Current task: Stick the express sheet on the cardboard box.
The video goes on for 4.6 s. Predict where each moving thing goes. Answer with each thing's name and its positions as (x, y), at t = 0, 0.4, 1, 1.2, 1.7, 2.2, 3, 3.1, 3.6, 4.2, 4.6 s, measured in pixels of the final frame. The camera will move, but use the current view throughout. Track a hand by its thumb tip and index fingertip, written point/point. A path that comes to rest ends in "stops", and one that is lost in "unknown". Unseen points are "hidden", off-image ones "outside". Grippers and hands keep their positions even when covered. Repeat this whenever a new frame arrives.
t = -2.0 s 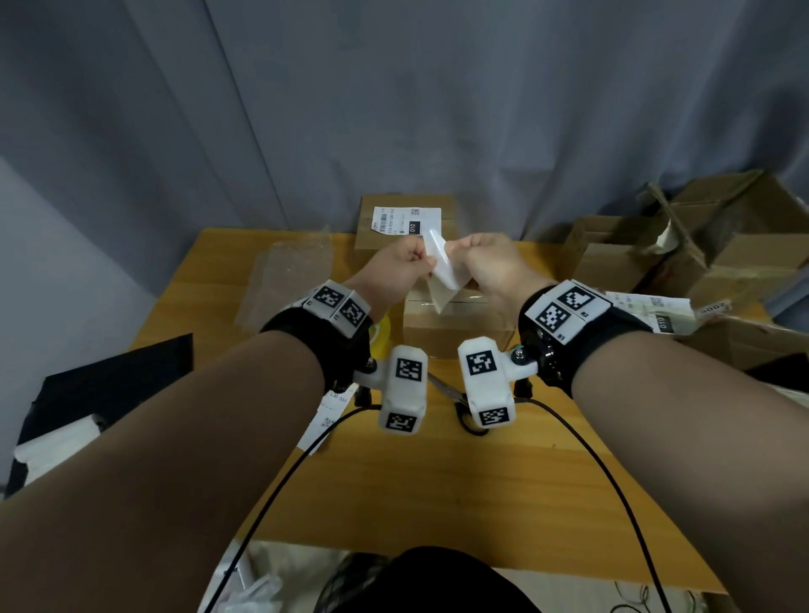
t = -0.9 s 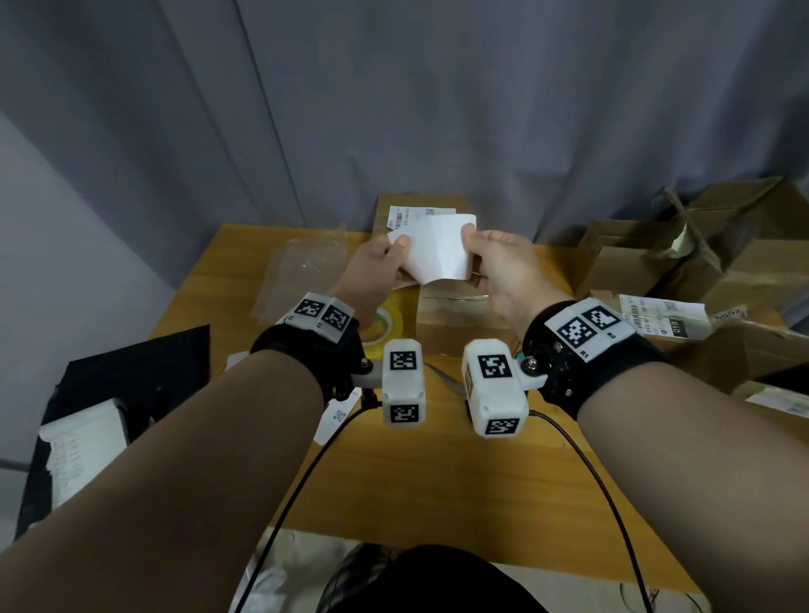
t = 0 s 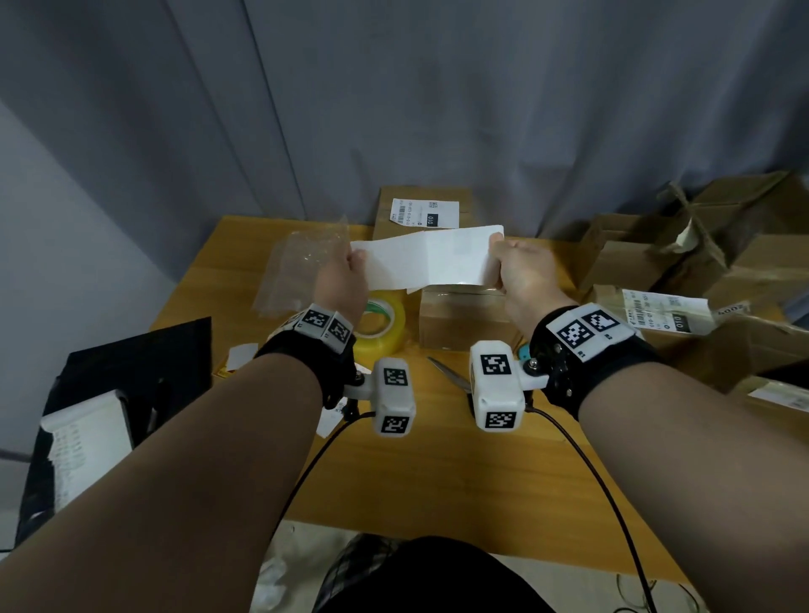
white express shipping label: (460, 257) (431, 276) (438, 282) (478, 263) (466, 282) (441, 283) (463, 255) (461, 254) (474, 282) (472, 287) (474, 290)
white label backing paper: (389, 262) (368, 309) (366, 317) (359, 324) (343, 343) hidden hidden hidden hidden hidden hidden
left hand: (356, 245)/(357, 258) (347, 298)/(338, 294) (333, 317)/(327, 316) (319, 330)/(315, 325) (326, 339)/(327, 345) (425, 246)/(433, 296) (433, 252)/(428, 256) (430, 256)/(426, 260) (441, 278)/(441, 285) (445, 285)/(435, 289) (445, 286)/(439, 297)
right hand: (492, 239)/(489, 255) (462, 247)/(458, 263) (481, 250)/(473, 269) (511, 242)/(498, 259) (476, 254)/(469, 267) (445, 291)/(448, 298) (496, 268)/(491, 244) (497, 262)/(488, 252) (504, 282)/(509, 277) (506, 284)/(502, 274) (507, 286)/(503, 273)

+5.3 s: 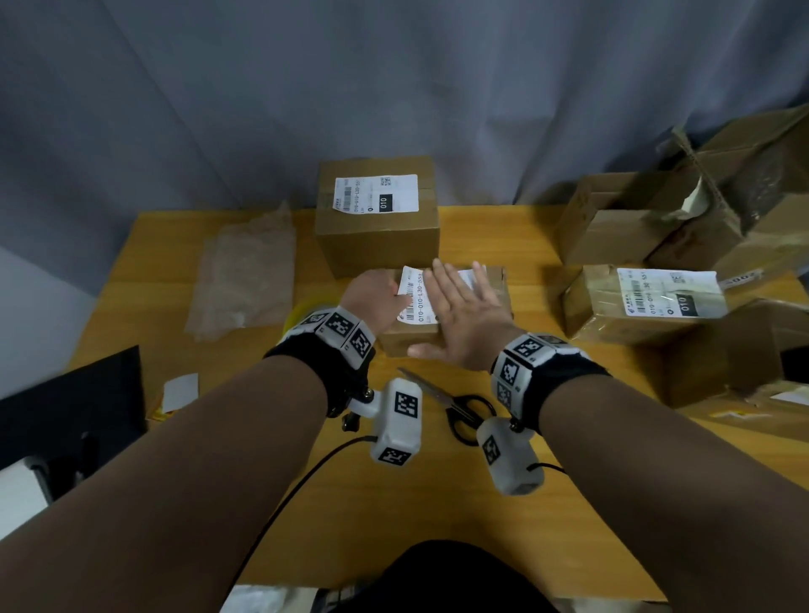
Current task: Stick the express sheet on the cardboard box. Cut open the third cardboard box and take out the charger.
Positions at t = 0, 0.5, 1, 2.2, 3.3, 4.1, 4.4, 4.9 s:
white express shipping label: (423, 294) (436, 294) (441, 294) (438, 290) (507, 198) (486, 202) stops
small brown cardboard box: (436, 316) (436, 316) (436, 316) (436, 316) (517, 215) (492, 223) (481, 223) (481, 223)
small taped cardboard box with label: (645, 303) (645, 303) (645, 303) (645, 303) (645, 303) (645, 303) (649, 299) (637, 286)
left hand: (408, 291)/(399, 297) (400, 287)/(376, 265) (438, 320)/(406, 273) (423, 333)/(404, 266) (465, 220)/(449, 169) (487, 227)/(480, 204) (533, 269)/(528, 250) (515, 305)/(510, 259)
right hand: (409, 344)/(429, 270) (454, 335)/(477, 262) (472, 338)/(479, 264) (480, 331)/(471, 269) (547, 245)/(546, 159) (531, 238)/(520, 198) (590, 325)/(608, 255) (591, 311)/(596, 244)

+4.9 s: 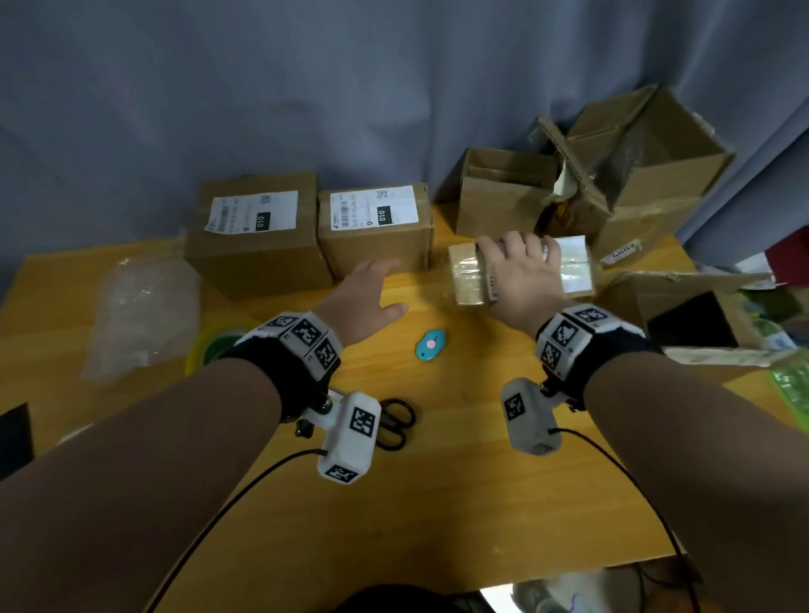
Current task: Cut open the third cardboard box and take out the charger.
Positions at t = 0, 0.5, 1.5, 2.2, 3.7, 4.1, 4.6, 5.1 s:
small taped cardboard box with label: (518, 272) (385, 317) (349, 308) (345, 315) (345, 313) (346, 314) (356, 309) (373, 338)
small teal box cutter: (431, 344) (436, 340) (445, 332) (413, 293) (414, 303) (418, 321) (433, 311) (407, 300)
left hand: (407, 305)/(401, 260) (370, 357)/(347, 273) (323, 352)/(308, 282) (382, 348)/(382, 278) (374, 344)/(379, 277) (375, 344)/(378, 276) (383, 335)/(372, 270) (376, 314)/(337, 279)
right hand: (488, 301)/(482, 236) (368, 356)/(365, 263) (444, 338)/(449, 322) (414, 286)/(412, 284) (407, 290)/(415, 291) (410, 306)/(416, 309) (427, 306)/(431, 309) (403, 288)/(406, 291)

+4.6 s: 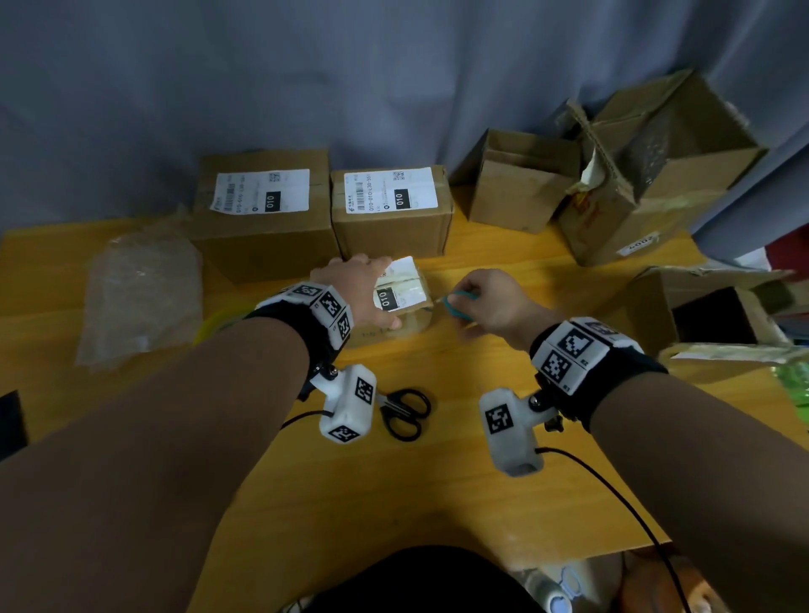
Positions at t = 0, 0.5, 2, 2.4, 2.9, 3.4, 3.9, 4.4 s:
small taped cardboard box with label: (379, 300) (395, 329) (370, 338) (379, 338) (389, 344) (395, 341) (366, 324) (363, 324)
small teal box cutter: (458, 303) (431, 291) (342, 294) (377, 318) (382, 318) (420, 333) (401, 317) (383, 320)
left hand: (401, 325)/(388, 256) (394, 304)/(352, 266) (332, 293)/(320, 303) (331, 296)/(317, 304) (349, 352)/(377, 283) (350, 352)/(378, 284) (334, 347)/(351, 267) (341, 351)/(361, 275)
right hand: (449, 297)/(452, 300) (426, 278)/(426, 281) (349, 293)/(350, 304) (376, 320)/(382, 325) (391, 326)/(376, 315) (418, 337)/(416, 334) (407, 320)/(394, 306) (389, 326)/(383, 317)

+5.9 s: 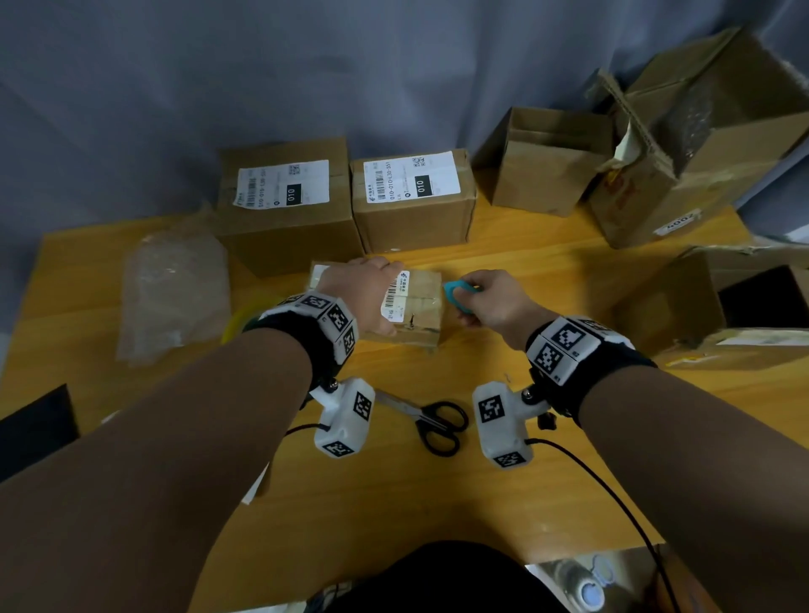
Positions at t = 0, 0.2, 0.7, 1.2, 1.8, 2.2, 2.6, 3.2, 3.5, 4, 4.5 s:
small taped cardboard box with label: (389, 302) (390, 301) (392, 302) (387, 292) (390, 291) (390, 291) (381, 300) (389, 299) (388, 301) (371, 301) (365, 300)
small teal box cutter: (458, 294) (458, 299) (455, 309) (466, 284) (452, 285) (473, 315) (476, 330) stops
left hand: (396, 332)/(399, 257) (398, 331)/(398, 255) (395, 334)/(398, 259) (400, 325)/(387, 247) (395, 314)/(383, 248) (402, 312)/(386, 248) (392, 298)/(375, 264) (398, 289)/(371, 275) (401, 286)/(373, 282) (363, 247)/(354, 255) (372, 332)/(354, 306)
right hand: (459, 287)/(460, 280) (457, 292)/(459, 283) (455, 304)/(451, 311) (463, 284)/(465, 275) (452, 280)/(449, 274) (475, 300)/(472, 303) (422, 271)/(441, 269) (410, 294)/(431, 281) (414, 292)/(432, 290) (411, 291)/(430, 292) (407, 303)/(404, 275)

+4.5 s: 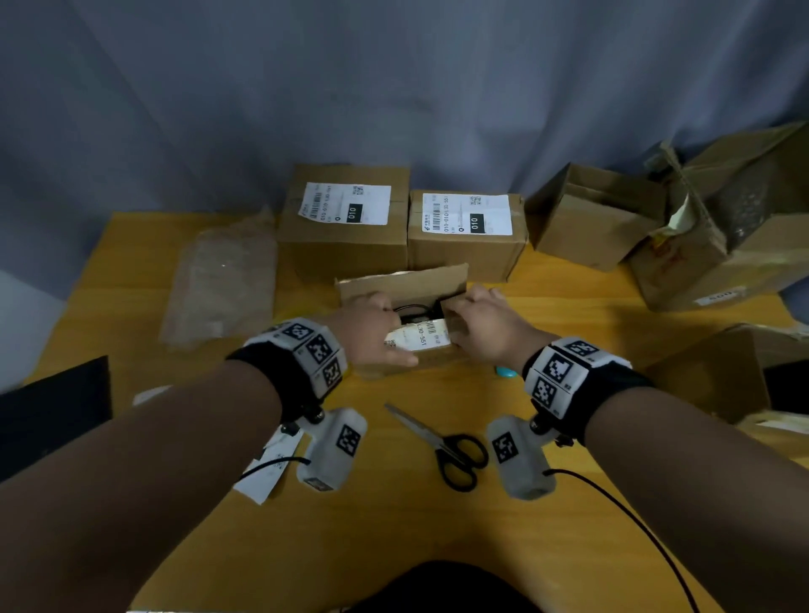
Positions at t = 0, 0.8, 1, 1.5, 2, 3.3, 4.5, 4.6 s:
small taped cardboard box with label: (407, 322) (409, 326) (408, 323) (402, 318) (405, 322) (433, 321) (636, 353) (636, 353)
black charger with cable: (418, 313) (418, 313) (418, 313) (393, 327) (404, 327) (525, 184) (708, 284) (689, 246)
left hand: (410, 354)/(394, 326) (389, 363)/(388, 336) (395, 367)/(377, 324) (384, 369)/(357, 310) (383, 371)/(363, 310) (361, 315)/(378, 320) (604, 283)/(575, 309) (550, 264)/(542, 299)
right hand: (448, 332)/(447, 304) (442, 361)/(434, 333) (436, 336)/(447, 331) (395, 338)/(398, 296) (421, 328)/(414, 314) (524, 171)/(534, 158) (735, 253)/(733, 254) (721, 213)/(713, 218)

